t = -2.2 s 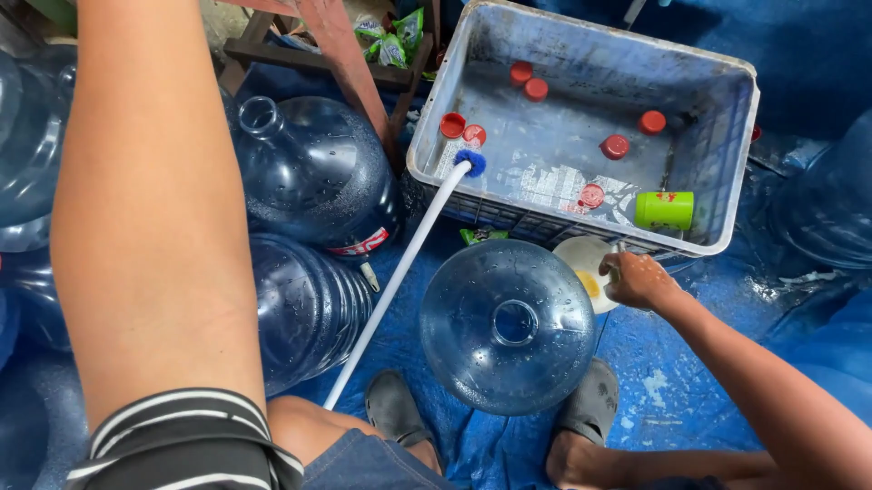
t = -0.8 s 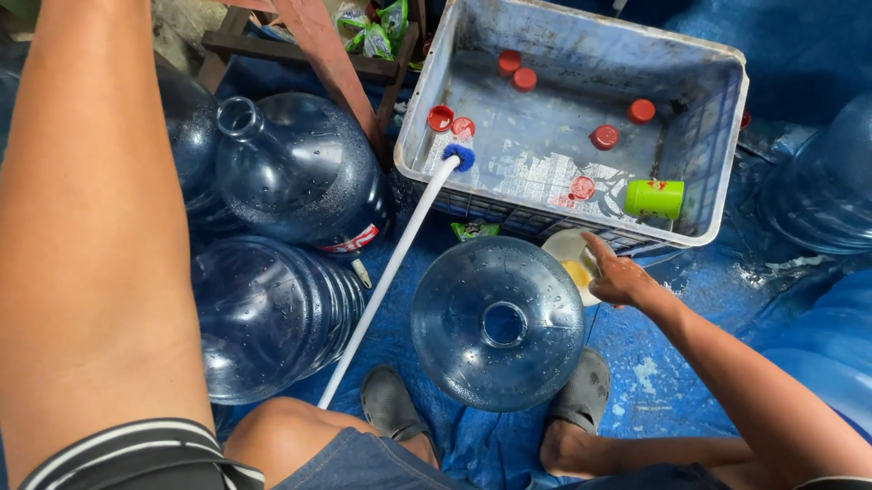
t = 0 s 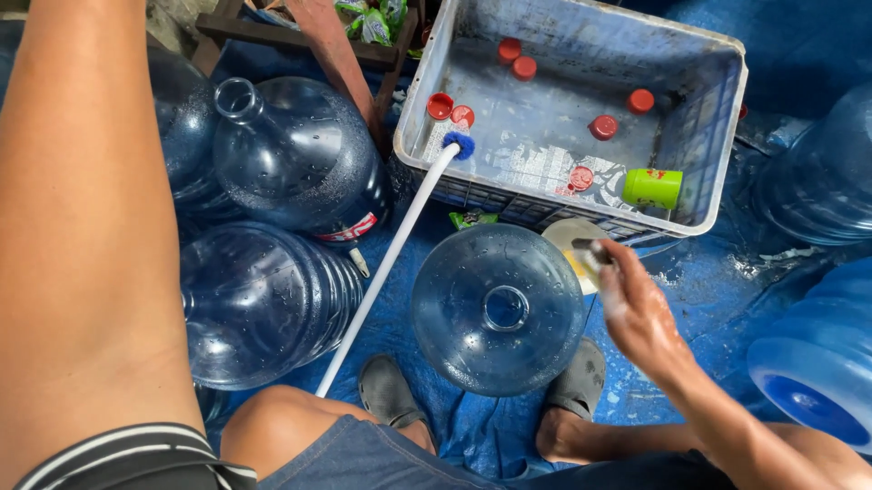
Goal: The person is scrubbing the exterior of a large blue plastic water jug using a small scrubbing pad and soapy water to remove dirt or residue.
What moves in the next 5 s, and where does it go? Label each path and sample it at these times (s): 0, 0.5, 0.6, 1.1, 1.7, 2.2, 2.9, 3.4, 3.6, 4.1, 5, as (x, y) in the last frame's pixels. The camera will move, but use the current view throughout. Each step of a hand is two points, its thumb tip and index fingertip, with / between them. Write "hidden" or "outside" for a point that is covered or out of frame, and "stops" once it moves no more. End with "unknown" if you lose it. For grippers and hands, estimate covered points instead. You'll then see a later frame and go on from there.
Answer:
large blue plastic water jug: (497, 310) (497, 310) (497, 310) (490, 321) (448, 299) (471, 323) (476, 332) (464, 306) (462, 311) (456, 313) (449, 301)
small gray-brown scrubbing pad: (593, 250) (554, 292) (553, 291) (550, 301) (501, 304) (482, 318) (494, 274) (448, 348) (499, 281) (474, 314) (468, 358)
right hand: (600, 271)/(589, 241) (556, 316)/(553, 274) (556, 317)/(552, 277) (546, 320)/(544, 287) (506, 331)/(494, 302) (489, 337)/(478, 311) (505, 302)/(492, 271) (484, 364)/(445, 338) (509, 315)/(486, 285) (498, 336)/(468, 312) (501, 362)/(471, 351)

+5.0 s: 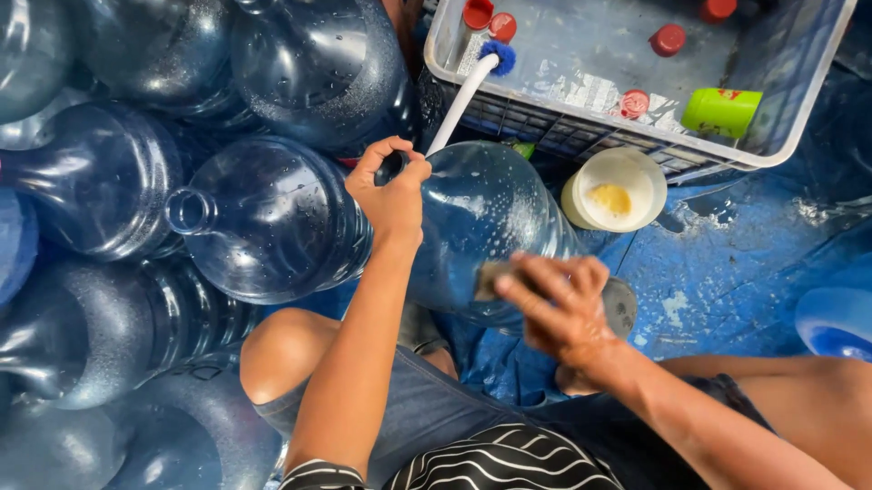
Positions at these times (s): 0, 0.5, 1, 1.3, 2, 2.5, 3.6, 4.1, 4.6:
small gray-brown scrubbing pad: (496, 280) (537, 219) (527, 220) (551, 208) (541, 203) (496, 228) (527, 239) (531, 268) (550, 214)
left hand: (422, 169)/(410, 151) (414, 164)/(399, 149) (420, 175)/(403, 155) (431, 188)/(408, 168) (447, 188)/(427, 169) (470, 189)/(457, 175) (451, 180)/(435, 167) (430, 153)/(398, 136) (432, 167)/(407, 152)
right hand: (530, 288)/(500, 272) (547, 252)/(525, 229) (542, 250)/(528, 221) (551, 246)/(536, 219) (553, 250)/(523, 211) (535, 252)/(493, 220) (553, 262)/(531, 232) (549, 273)/(528, 262) (561, 243)/(540, 217)

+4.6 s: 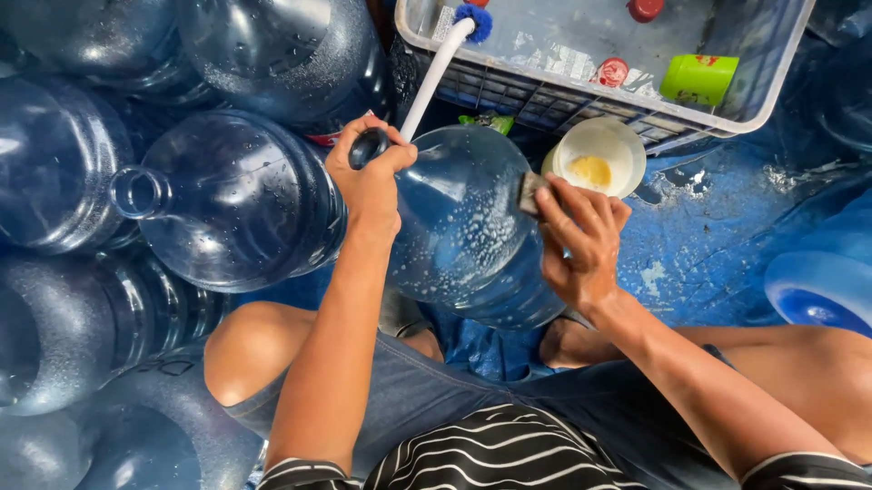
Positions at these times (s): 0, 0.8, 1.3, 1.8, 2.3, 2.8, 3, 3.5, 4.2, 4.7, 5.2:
large blue plastic water jug: (467, 222) (478, 223) (487, 224) (497, 225) (495, 225) (491, 220) (491, 220) (489, 221) (468, 208) (469, 207) (468, 215)
small gray-brown scrubbing pad: (535, 195) (490, 232) (511, 212) (515, 191) (526, 184) (532, 181) (488, 236) (539, 191) (599, 169) (522, 171) (500, 253)
left hand: (413, 147)/(385, 132) (467, 196)/(449, 167) (475, 204)/(459, 176) (503, 208)/(494, 178) (494, 205)/(481, 172) (478, 209)/(467, 169) (467, 205)/(459, 160) (461, 204)/(457, 155) (405, 150)/(374, 135) (407, 136)/(383, 127) (402, 137)/(379, 137)
right hand: (547, 224)/(525, 198) (539, 245)/(489, 220) (535, 244)/(502, 213) (516, 223)/(522, 174) (521, 225)/(523, 177) (521, 235)/(523, 186) (511, 271)/(488, 223) (574, 249)/(534, 191) (590, 176)/(609, 166) (540, 205)/(532, 166) (536, 262)/(490, 246)

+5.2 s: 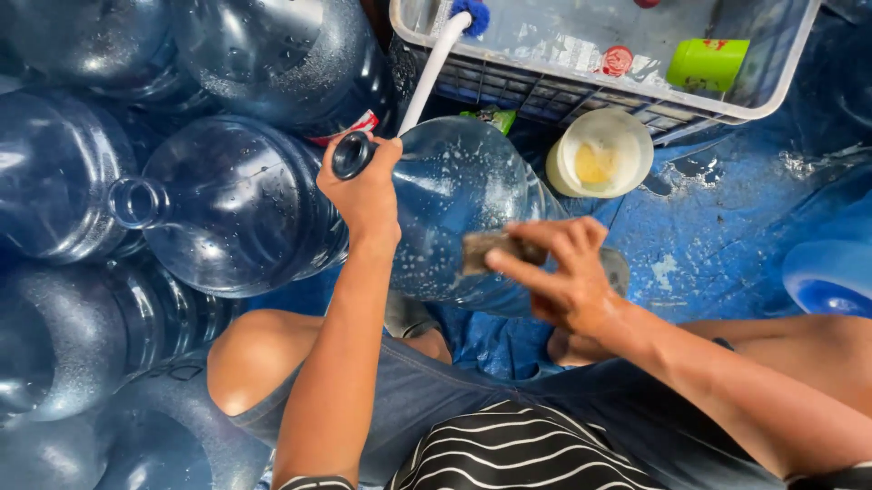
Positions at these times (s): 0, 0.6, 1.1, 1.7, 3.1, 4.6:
large blue plastic water jug: (463, 214) (464, 221) (469, 218) (470, 224) (483, 249) (473, 219)
small gray-brown scrubbing pad: (496, 252) (521, 178) (478, 257) (498, 206) (496, 175) (479, 227)
left hand: (393, 137)/(370, 138) (406, 152)/(383, 150) (444, 197)/(422, 175) (460, 206)/(448, 178) (508, 197)/(472, 190) (449, 151)/(418, 161)
right hand: (534, 259)/(486, 245) (538, 216)/(517, 189) (528, 266)/(473, 236) (548, 235)/(505, 204) (521, 200)/(495, 165) (509, 250)/(481, 221)

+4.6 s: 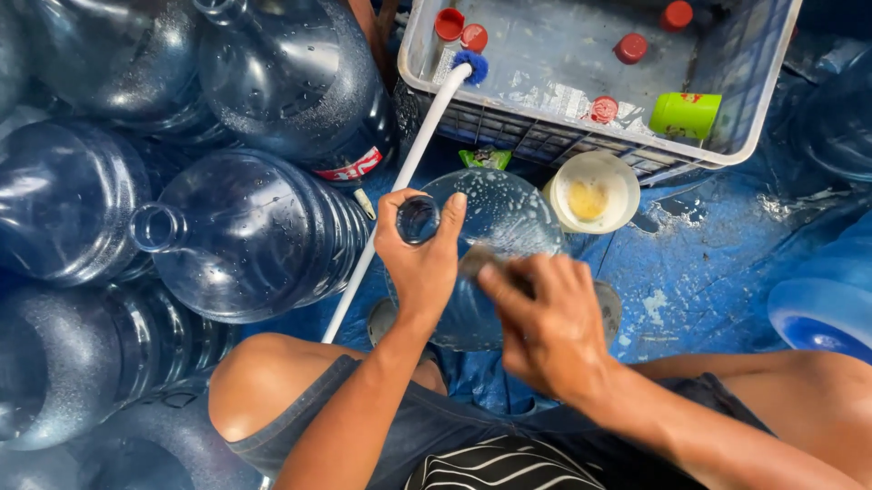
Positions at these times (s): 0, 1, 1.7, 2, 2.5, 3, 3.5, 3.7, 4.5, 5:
large blue plastic water jug: (480, 259) (463, 270) (462, 254) (461, 253) (459, 254) (450, 247) (454, 256) (460, 261) (474, 283) (481, 301)
small gray-brown scrubbing pad: (485, 267) (522, 236) (486, 258) (505, 241) (513, 296) (533, 246) (489, 284) (515, 226) (505, 247) (506, 218)
left hand: (459, 195)/(429, 203) (404, 187)/(377, 186) (440, 219)/(412, 205) (437, 217)/(410, 205) (419, 214)/(394, 200) (406, 207)/(379, 194) (429, 223)/(405, 204) (436, 235)/(412, 215) (496, 268)/(486, 251) (510, 294)/(499, 260)
right hand: (513, 289)/(487, 261) (528, 272)/(518, 247) (520, 278)/(494, 254) (520, 271)/(504, 247) (527, 300)/(515, 292) (525, 278)/(520, 267) (519, 291)/(499, 282) (529, 256)/(510, 240) (511, 267)/(505, 236) (523, 255)/(505, 218)

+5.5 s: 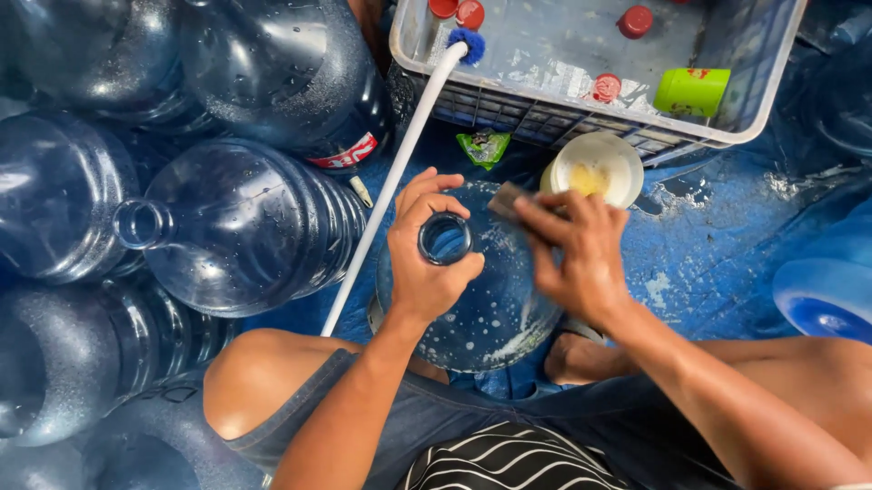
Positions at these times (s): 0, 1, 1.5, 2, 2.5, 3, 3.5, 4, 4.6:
large blue plastic water jug: (469, 276) (469, 260) (466, 262) (464, 258) (469, 264) (464, 269) (470, 266) (467, 265) (474, 266)
small gray-brown scrubbing pad: (511, 204) (501, 237) (498, 249) (503, 219) (453, 290) (487, 242) (457, 277) (502, 220) (513, 195)
left hand: (477, 255)/(468, 222) (476, 204)/(440, 192) (476, 200)/(439, 190) (464, 190)/(432, 176) (474, 209)/(454, 190) (478, 219)/(469, 200) (488, 223)/(477, 201) (467, 212)/(458, 196) (480, 224)/(457, 156)
right hand: (526, 241)/(512, 204) (484, 269)/(492, 229) (496, 272)/(496, 231) (524, 258)/(502, 223) (506, 294)/(445, 283) (514, 245)/(479, 248) (501, 257)/(464, 262) (550, 242)/(498, 228) (531, 231)/(502, 196)

